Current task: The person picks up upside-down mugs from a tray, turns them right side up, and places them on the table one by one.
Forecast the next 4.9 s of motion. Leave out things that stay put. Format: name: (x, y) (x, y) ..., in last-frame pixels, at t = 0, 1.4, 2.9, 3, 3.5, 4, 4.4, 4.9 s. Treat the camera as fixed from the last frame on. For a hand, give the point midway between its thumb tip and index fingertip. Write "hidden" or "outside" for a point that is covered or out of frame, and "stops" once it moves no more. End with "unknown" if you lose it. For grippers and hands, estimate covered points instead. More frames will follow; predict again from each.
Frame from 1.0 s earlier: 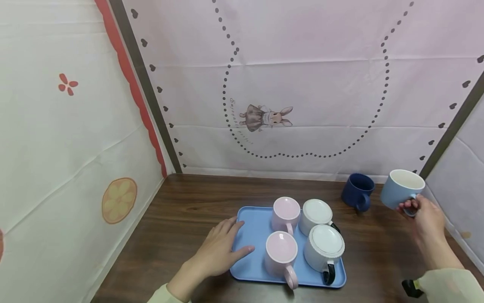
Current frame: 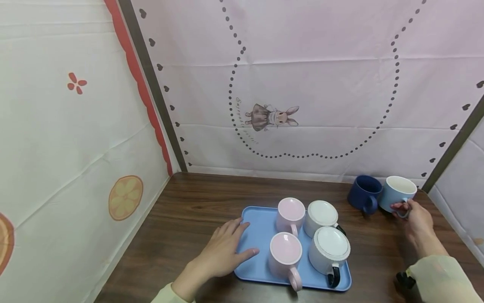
left hand: (244, 234) (245, 236) (254, 243) (256, 243) (261, 245) (266, 246) (270, 249) (275, 251)
right hand: (394, 202) (389, 203) (356, 219) (351, 222) (318, 240) (286, 255) (281, 255) (280, 252)

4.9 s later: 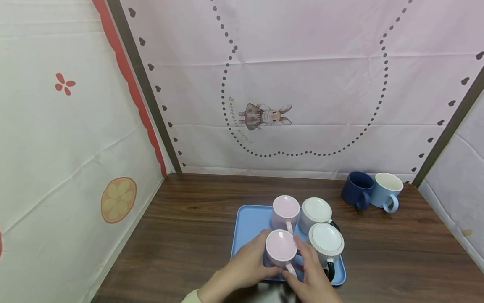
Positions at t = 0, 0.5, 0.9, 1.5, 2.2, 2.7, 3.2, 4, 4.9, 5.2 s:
pink mug: (281, 252) (281, 251) (282, 251) (282, 250) (279, 244) (277, 238) stops
left hand: (271, 249) (271, 250) (271, 250) (271, 250) (269, 244) (269, 238) stops
right hand: (276, 250) (276, 252) (276, 252) (275, 250) (276, 245) (279, 254) (276, 257) (278, 259) (289, 260) (292, 258)

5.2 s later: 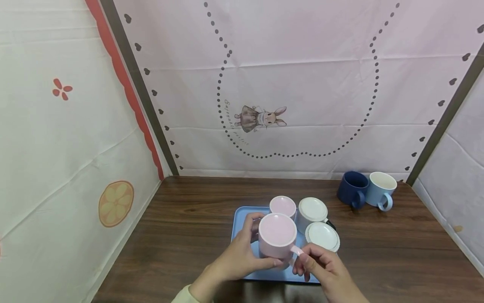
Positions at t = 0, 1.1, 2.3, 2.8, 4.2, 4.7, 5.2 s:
pink mug: (277, 238) (277, 248) (275, 250) (273, 250) (271, 250) (274, 252) (279, 249)
left hand: (265, 237) (272, 247) (271, 245) (265, 237) (258, 227) stops
right hand: (289, 257) (294, 244) (291, 239) (288, 236) (283, 263) (288, 259) (290, 250)

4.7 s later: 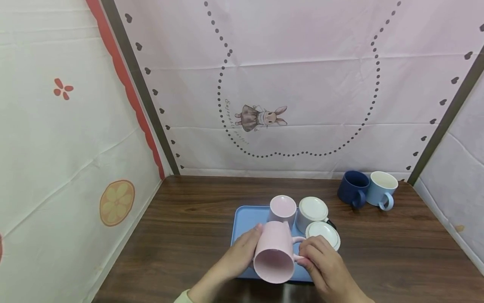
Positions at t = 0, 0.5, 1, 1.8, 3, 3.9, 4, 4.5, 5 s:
pink mug: (274, 252) (279, 248) (279, 241) (279, 240) (278, 222) (271, 225) (271, 225) (270, 221) (264, 218)
left hand: (255, 227) (256, 228) (266, 242) (267, 250) (271, 248) (277, 251) (277, 250) (276, 246) (266, 243)
right hand: (288, 258) (290, 249) (294, 249) (296, 247) (281, 249) (268, 256) (267, 255) (265, 252) (263, 249)

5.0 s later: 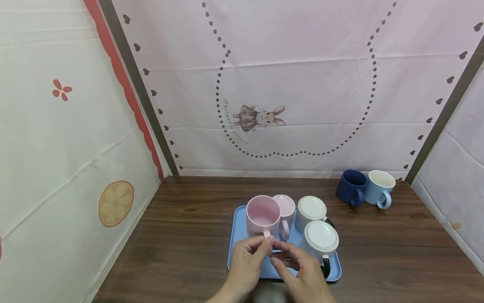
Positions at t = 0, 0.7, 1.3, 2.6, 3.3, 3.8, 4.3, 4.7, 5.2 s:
pink mug: (263, 217) (264, 217) (262, 215) (229, 194) (204, 188) (194, 188) (190, 188) stops
left hand: (265, 242) (258, 245) (253, 241) (212, 209) (189, 198) (180, 194) (174, 194) stops
right hand: (262, 248) (264, 240) (261, 238) (252, 240) (252, 244) stops

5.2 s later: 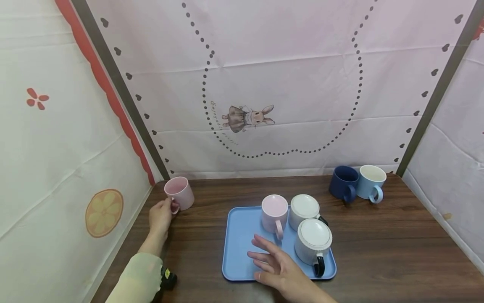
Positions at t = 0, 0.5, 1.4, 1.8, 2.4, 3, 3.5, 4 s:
left hand: (165, 200) (160, 199) (228, 215) (250, 224) (266, 228) stops
right hand: (244, 250) (244, 251) (259, 242) (261, 240) (265, 237) (262, 237) stops

